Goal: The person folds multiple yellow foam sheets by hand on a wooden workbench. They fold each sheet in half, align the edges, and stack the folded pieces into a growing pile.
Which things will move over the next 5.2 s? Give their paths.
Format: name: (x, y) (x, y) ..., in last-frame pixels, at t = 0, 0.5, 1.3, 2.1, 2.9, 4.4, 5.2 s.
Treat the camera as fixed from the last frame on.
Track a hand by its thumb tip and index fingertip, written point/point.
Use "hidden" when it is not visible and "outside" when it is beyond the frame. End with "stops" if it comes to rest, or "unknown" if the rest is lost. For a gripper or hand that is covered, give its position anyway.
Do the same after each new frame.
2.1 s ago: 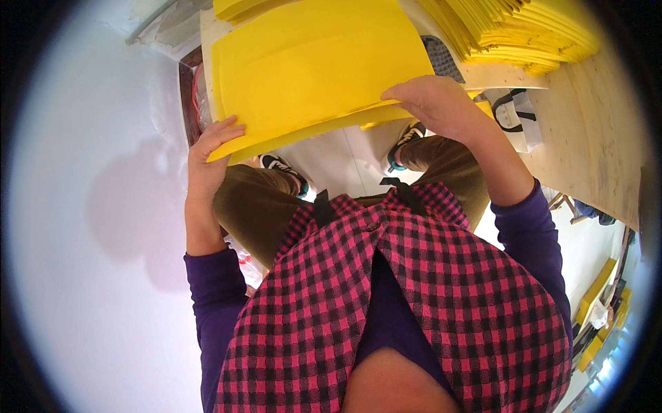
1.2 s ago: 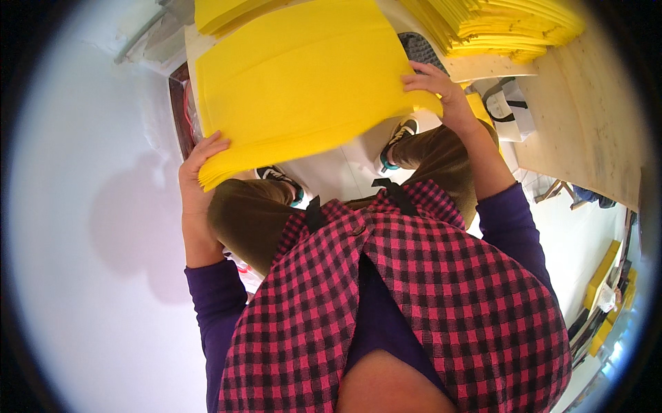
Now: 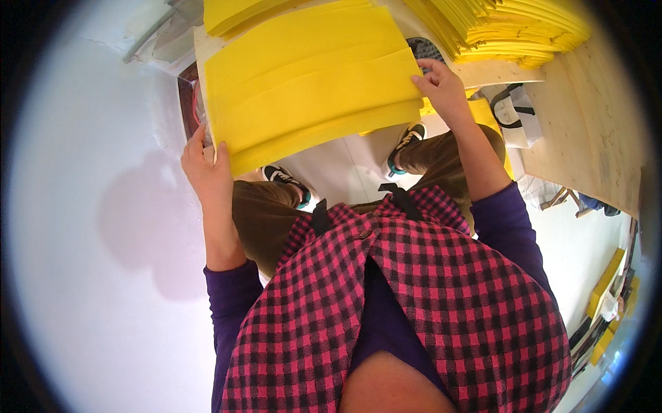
yellow foam sheet: (313, 85) (313, 82) (314, 79) (310, 75) (301, 75) (304, 73) (302, 69)
left hand: (220, 141)/(205, 124) (315, 108)/(307, 82) (314, 117)/(304, 88) (274, 139)/(278, 112) (244, 153)/(260, 124) (245, 154)/(262, 126) (252, 150)/(260, 119)
right hand: (413, 78)/(416, 65) (415, 79)/(418, 67) (311, 122)/(319, 77) (403, 99)/(386, 81) (400, 90)/(382, 76) (395, 50)/(398, 50) (360, 14)/(360, 13)

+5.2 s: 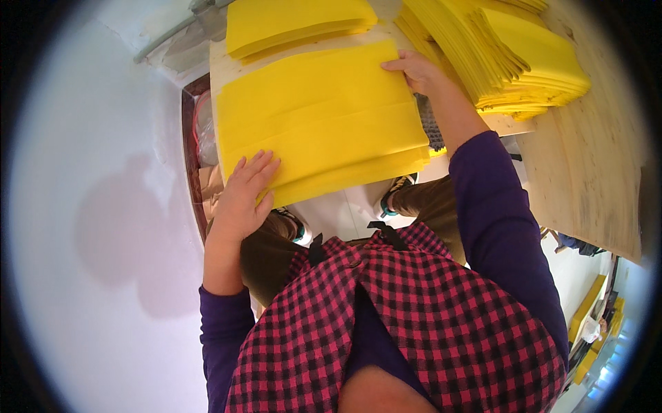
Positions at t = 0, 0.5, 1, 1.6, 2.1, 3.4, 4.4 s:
left hand: (267, 189)/(279, 160) (349, 133)/(356, 112) (283, 107)/(282, 76) (300, 82)/(305, 53) (268, 92)/(265, 79) (239, 105)/(241, 98) (230, 120)/(231, 107)
right hand: (380, 63)/(379, 60) (382, 63)/(379, 58) (386, 65)/(383, 54) (387, 63)/(383, 52) (389, 63)/(388, 51) (395, 63)/(394, 51) (396, 78)/(392, 66)

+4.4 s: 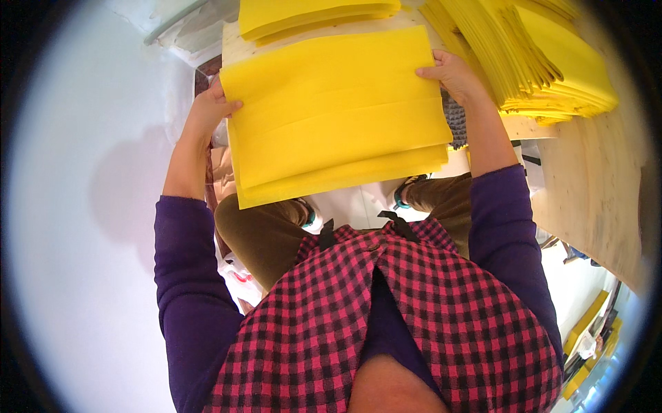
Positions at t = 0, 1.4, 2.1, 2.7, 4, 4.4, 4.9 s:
yellow foam sheet: (336, 105) (348, 120) (344, 117) (337, 121) stops
left hand: (240, 103)/(242, 91) (296, 109)/(293, 85) (326, 123)/(314, 95) (324, 124)/(311, 97) (319, 117)/(303, 90) (260, 123)/(250, 104) (245, 119)/(238, 111)
right hand: (416, 68)/(413, 55) (436, 91)/(429, 79) (452, 89)/(437, 75) (443, 95)/(446, 78) (366, 115)/(390, 80) (386, 95)/(390, 77) (410, 93)/(414, 81)

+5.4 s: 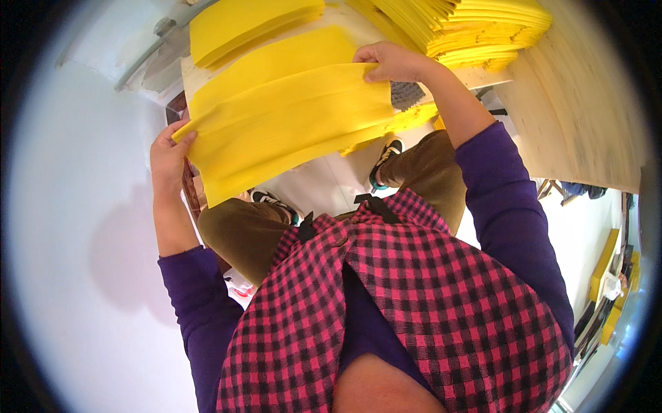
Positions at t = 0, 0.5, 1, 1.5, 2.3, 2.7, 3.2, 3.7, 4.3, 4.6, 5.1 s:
yellow foam sheet: (290, 114) (311, 101) outside outside outside outside stops
left hand: (193, 131)/(192, 122) (189, 124)/(189, 115) outside outside (424, 8)/outside outside outside (243, 67)/(237, 49) (194, 226)/(179, 215) (200, 225)/(187, 213) (200, 222)/(189, 210)
right hand: (365, 79)/(358, 70) (422, 80)/(412, 64) outside unknown

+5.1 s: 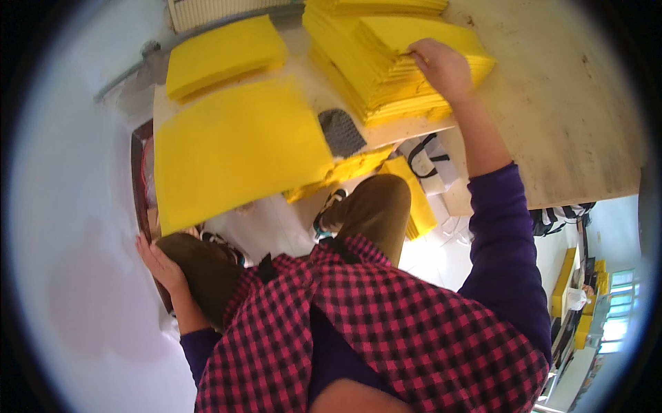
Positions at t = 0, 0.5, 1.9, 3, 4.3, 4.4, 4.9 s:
stack of flat yellow foam sheets: (240, 151) (240, 151) (240, 151) (240, 151) (245, 139) (246, 138) (240, 141)
left hand: (152, 246)/(141, 233) (153, 243)/(145, 230) (158, 226)/(156, 228) (145, 223)/(145, 214) (178, 198)/(170, 184) (178, 197)/(171, 182) (162, 193)/(158, 176)
right hand: (416, 53)/(413, 46) (425, 88)/(424, 82) (375, 167)/(385, 163) (356, 157)/(354, 153) (336, 155)/(337, 151) (337, 155)/(338, 151) (352, 126)/(346, 119)

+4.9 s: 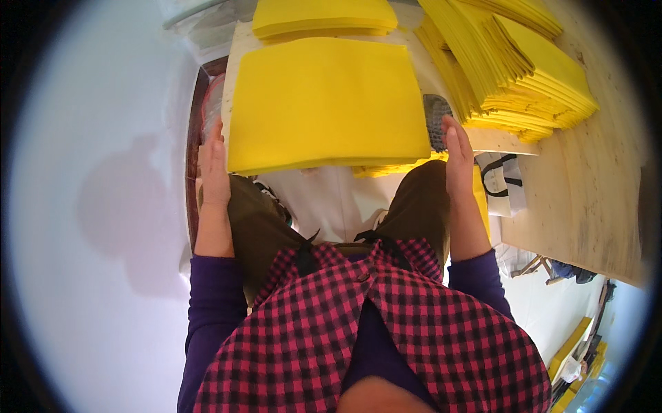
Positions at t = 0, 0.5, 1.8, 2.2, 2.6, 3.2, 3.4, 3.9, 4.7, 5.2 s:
left hand: (218, 137)/(217, 117) (224, 95)/(236, 88) (224, 96)/(236, 84) (221, 96)/(232, 87) (227, 121)/(230, 118) (253, 97)/(253, 92) (259, 101)/(258, 96) (257, 106)/(259, 100) (249, 100)/(250, 92) (253, 95)/(256, 87)
right hand: (453, 128)/(446, 118) (422, 70)/(410, 82) (442, 92)/(427, 90) (437, 86)/(418, 85) (407, 106)/(403, 100) (398, 83)/(400, 77) (385, 89)/(386, 84) (389, 99)/(391, 91) (398, 77)/(400, 71) (399, 78)/(401, 76)

